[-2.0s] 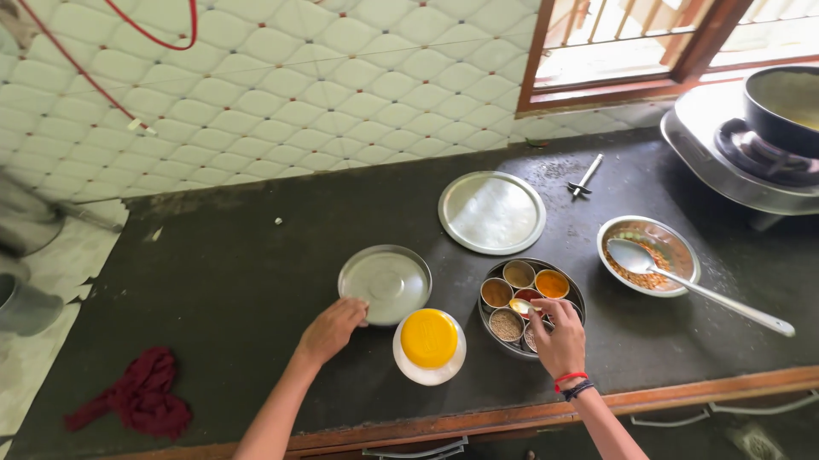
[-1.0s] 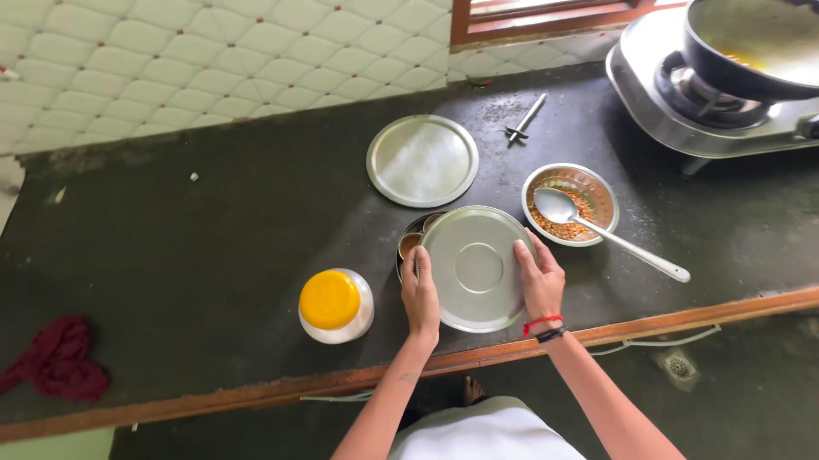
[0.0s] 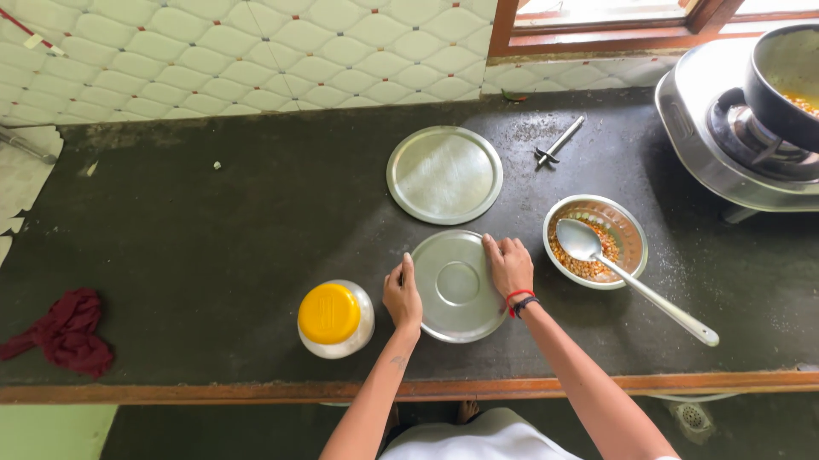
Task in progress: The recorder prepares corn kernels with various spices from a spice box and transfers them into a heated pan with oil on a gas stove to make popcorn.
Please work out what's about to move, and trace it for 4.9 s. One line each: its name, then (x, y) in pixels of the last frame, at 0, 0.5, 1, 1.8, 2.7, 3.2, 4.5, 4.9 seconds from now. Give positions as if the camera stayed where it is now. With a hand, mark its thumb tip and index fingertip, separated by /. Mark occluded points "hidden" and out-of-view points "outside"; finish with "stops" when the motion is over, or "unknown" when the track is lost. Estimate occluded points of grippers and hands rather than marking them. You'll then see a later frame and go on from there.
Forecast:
round steel spice box: (456, 289) (462, 287) (465, 286) (467, 287) (477, 294) (254, 331) outside outside
round steel spice box lid: (457, 284) (461, 285) (464, 286) (466, 287) (473, 281) (264, 296) outside outside
plastic jar with yellow lid: (334, 318) (334, 318) (334, 318) (334, 318) (334, 318) hidden (110, 251) (117, 249)
left hand: (407, 258)/(412, 265) (412, 257)/(416, 266) (416, 257)/(417, 266) (418, 258)/(419, 268) (419, 253)/(424, 250) (159, 312)/(209, 290) outside outside
right hand: (488, 237)/(496, 252) (494, 240)/(488, 242) (497, 241)/(489, 238) (492, 239)/(492, 253) (511, 239)/(502, 250) (345, 213)/(345, 194) (53, 257)/(60, 223) outside

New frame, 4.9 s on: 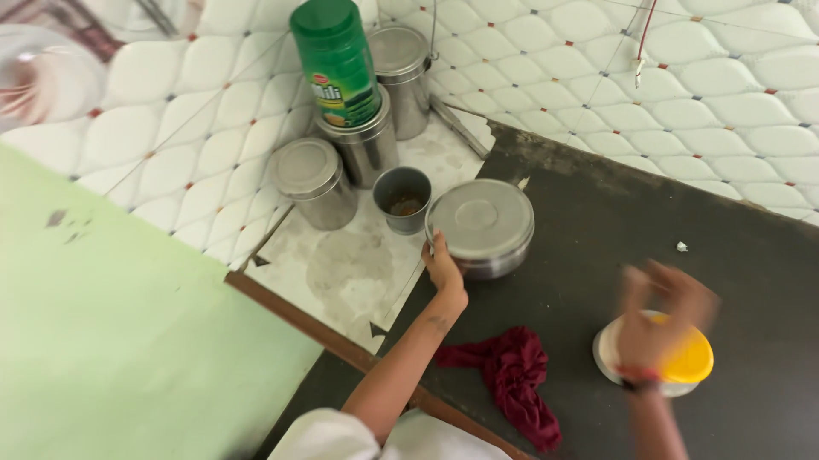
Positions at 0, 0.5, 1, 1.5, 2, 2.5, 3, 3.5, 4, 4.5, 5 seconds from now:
round steel spice box: (481, 236) (465, 186) (440, 164) stops
round steel spice box lid: (480, 217) (463, 173) (439, 155) (439, 147) stops
plastic jar with yellow lid: (655, 354) (655, 354) (655, 354) (655, 354) (655, 354) (652, 361) (666, 362) (675, 365) (679, 373) (683, 375) (677, 382)
left hand: (437, 230)/(433, 236) (432, 194)/(421, 208) (443, 184)/(411, 193) (443, 179)/(412, 184) (538, 245)/(524, 221) (650, 415)/(634, 314) (643, 396)/(673, 320) (638, 396)/(681, 322) (637, 397)/(690, 330) (641, 400)/(704, 339) (632, 405)/(704, 349)
right hand: (634, 273)/(655, 273) (486, 185)/(505, 178) (460, 169)/(485, 170) (471, 179)/(484, 180) (623, 311)/(663, 277) (647, 376)/(667, 319) (673, 397)/(681, 337) (713, 413)/(679, 353) (704, 421)/(708, 352) (690, 395)/(719, 357) (690, 395)/(722, 382)

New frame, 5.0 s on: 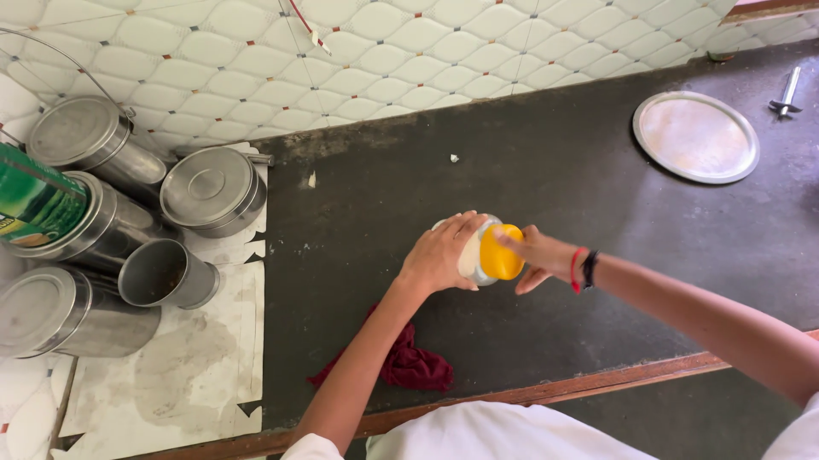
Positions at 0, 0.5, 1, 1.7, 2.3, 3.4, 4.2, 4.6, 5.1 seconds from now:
plastic jar with yellow lid: (486, 250) (487, 249) (377, 214) (37, 79) (13, 78) hidden hidden hidden hidden
left hand: (472, 289)/(481, 215) (478, 287)/(478, 214) (398, 258)/(345, 196) (77, 88)/outside (132, 116)/(59, 122) (412, 319)/(407, 294) (720, 295)/(722, 284) (801, 247)/(806, 235) (773, 199)/(765, 183)
right hand: (494, 255)/(513, 229) (505, 280)/(480, 239) (397, 231)/(376, 178) (62, 95)/(77, 45) (152, 130)/(156, 125) (554, 341)/(552, 336) outside outside outside

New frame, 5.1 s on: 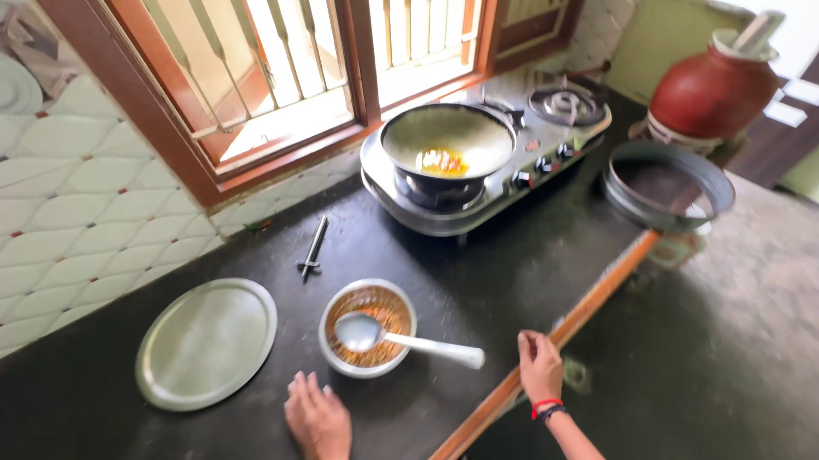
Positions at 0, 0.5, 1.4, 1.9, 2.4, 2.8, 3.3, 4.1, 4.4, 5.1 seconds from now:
left hand: (326, 390)/(310, 377) (339, 381)/(316, 375) (334, 379)/(314, 373) (337, 374)/(314, 367) (338, 374)/(314, 367) (337, 373)/(314, 366) (336, 374)/(313, 366) (336, 376)/(314, 369) (336, 380)/(313, 373) (334, 385)/(312, 378)

